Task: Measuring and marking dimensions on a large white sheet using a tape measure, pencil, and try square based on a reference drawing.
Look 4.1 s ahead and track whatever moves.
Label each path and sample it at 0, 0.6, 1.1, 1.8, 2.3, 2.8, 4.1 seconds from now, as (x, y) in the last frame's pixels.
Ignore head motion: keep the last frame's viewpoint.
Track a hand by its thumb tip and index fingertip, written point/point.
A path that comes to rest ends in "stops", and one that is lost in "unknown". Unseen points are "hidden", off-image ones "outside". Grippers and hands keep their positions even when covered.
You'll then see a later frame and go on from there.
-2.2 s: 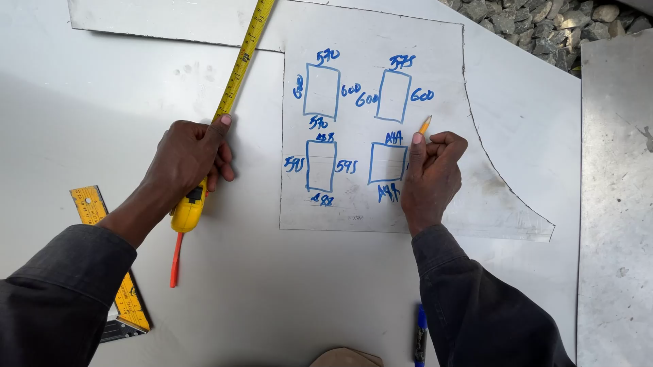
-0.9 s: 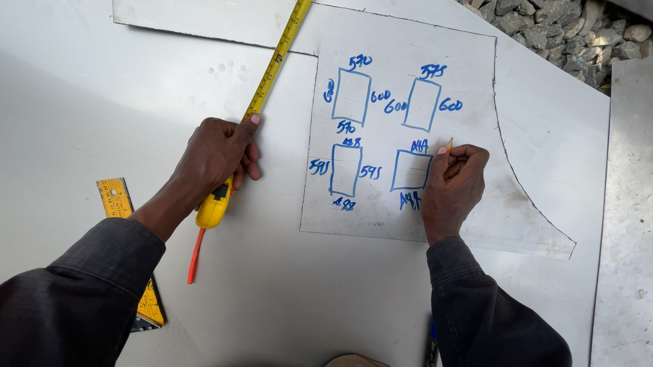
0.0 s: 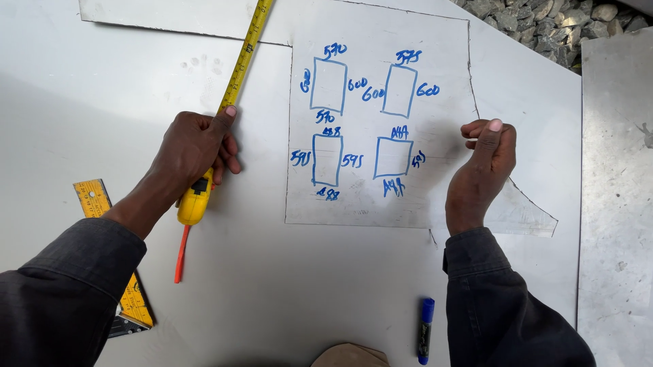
short yellow pencil: (479, 119) (513, 110) stops
right hand: (498, 125)/(478, 132) (512, 120)/(510, 102) (508, 105)/(493, 99) (505, 104)/(492, 99) stops

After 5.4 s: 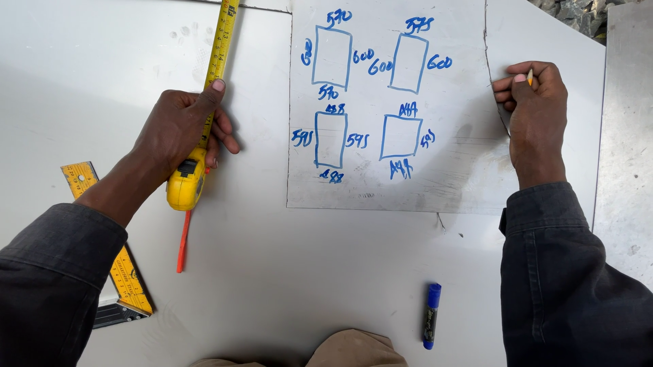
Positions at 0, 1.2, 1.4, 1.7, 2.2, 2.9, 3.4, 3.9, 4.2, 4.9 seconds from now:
yellow tape measure: (188, 178) (137, 143) (204, 94) (223, 92) (222, 98) (159, 161) stops
short yellow pencil: (531, 79) (469, 133) (466, 131) (463, 128) (467, 124) (469, 128) stops
left hand: (224, 79)/(225, 137) (235, 86)/(177, 106) (230, 121)/(176, 117) (228, 139)/(191, 105) (227, 136)/(204, 93) (233, 133)/(199, 114) (233, 142)/(199, 109) (234, 144)/(201, 110) (229, 141)/(202, 110) (223, 136)/(203, 108)
right hand: (522, 80)/(510, 72) (461, 131)/(460, 128) (459, 130)/(460, 127) (459, 126)/(459, 125) (462, 125)/(462, 120) (467, 132)/(465, 127) (467, 138)/(462, 135) stops

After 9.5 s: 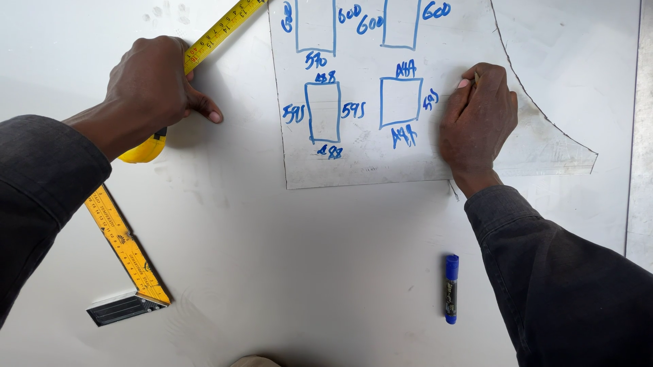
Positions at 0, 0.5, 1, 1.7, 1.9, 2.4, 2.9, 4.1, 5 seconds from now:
short yellow pencil: (476, 80) (476, 80) (475, 79) (475, 79) (475, 80) (477, 79) (475, 80) (478, 82) (448, 80)
right hand: (473, 88)/(470, 85) (472, 88)/(469, 85) (473, 88)/(469, 84) (473, 87)/(469, 83) (473, 88)/(469, 84) (473, 88)/(469, 84) (473, 90)/(469, 85) (473, 94)/(471, 89) (452, 90)/(447, 68)

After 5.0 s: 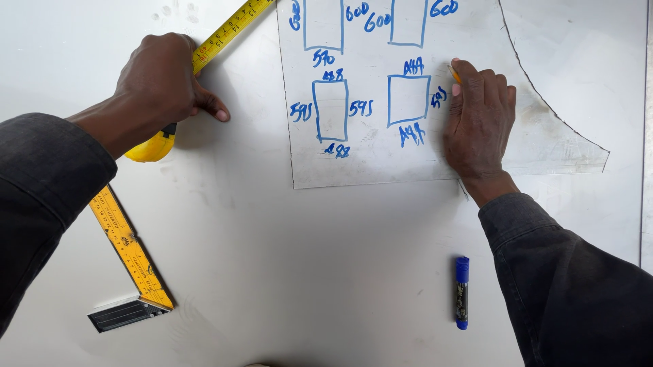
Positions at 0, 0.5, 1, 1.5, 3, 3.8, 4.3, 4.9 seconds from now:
short yellow pencil: (456, 75) (444, 86) (441, 87) (460, 80) (365, 30) (364, 28) (365, 25) (359, 30)
left hand: (226, 124)/(193, 85) (228, 122)/(191, 83) (225, 123)/(188, 85) (222, 121)/(190, 85) (227, 115)/(196, 64) stops
right hand: (461, 85)/(455, 64) (456, 85)/(445, 80) (447, 88)/(442, 86) (462, 85)/(461, 81) (368, 52)/(355, 45) (366, 40)/(373, 41) (373, 39)/(375, 38) (363, 41)/(370, 42)

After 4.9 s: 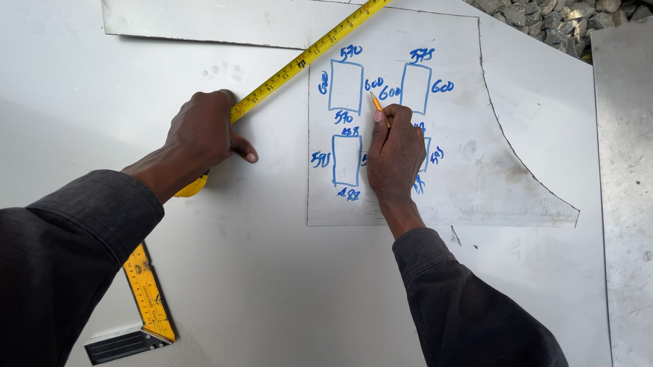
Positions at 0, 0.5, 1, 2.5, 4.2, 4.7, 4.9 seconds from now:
yellow tape measure: (194, 185) (198, 184) (185, 162) (134, 16) (168, 63) (351, 92) (339, 104)
short yellow pencil: (377, 105) (374, 106) (374, 104) (383, 120) (552, 141) (568, 114) (577, 97)
sheet offcut with blue dimension drawings: (395, 115) (395, 115) (395, 115) (395, 115) (436, 159) (585, 218) (584, 220)
left hand: (255, 158)/(229, 116) (257, 155)/(233, 114) (242, 83)/(226, 81) outside outside outside/(384, 13) outside/(355, 14)
right hand: (381, 114)/(385, 114) (373, 111)/(380, 110) (373, 109)/(380, 104) (379, 123)/(393, 119) (566, 149)/(546, 160) outside (575, 107)/(561, 86)

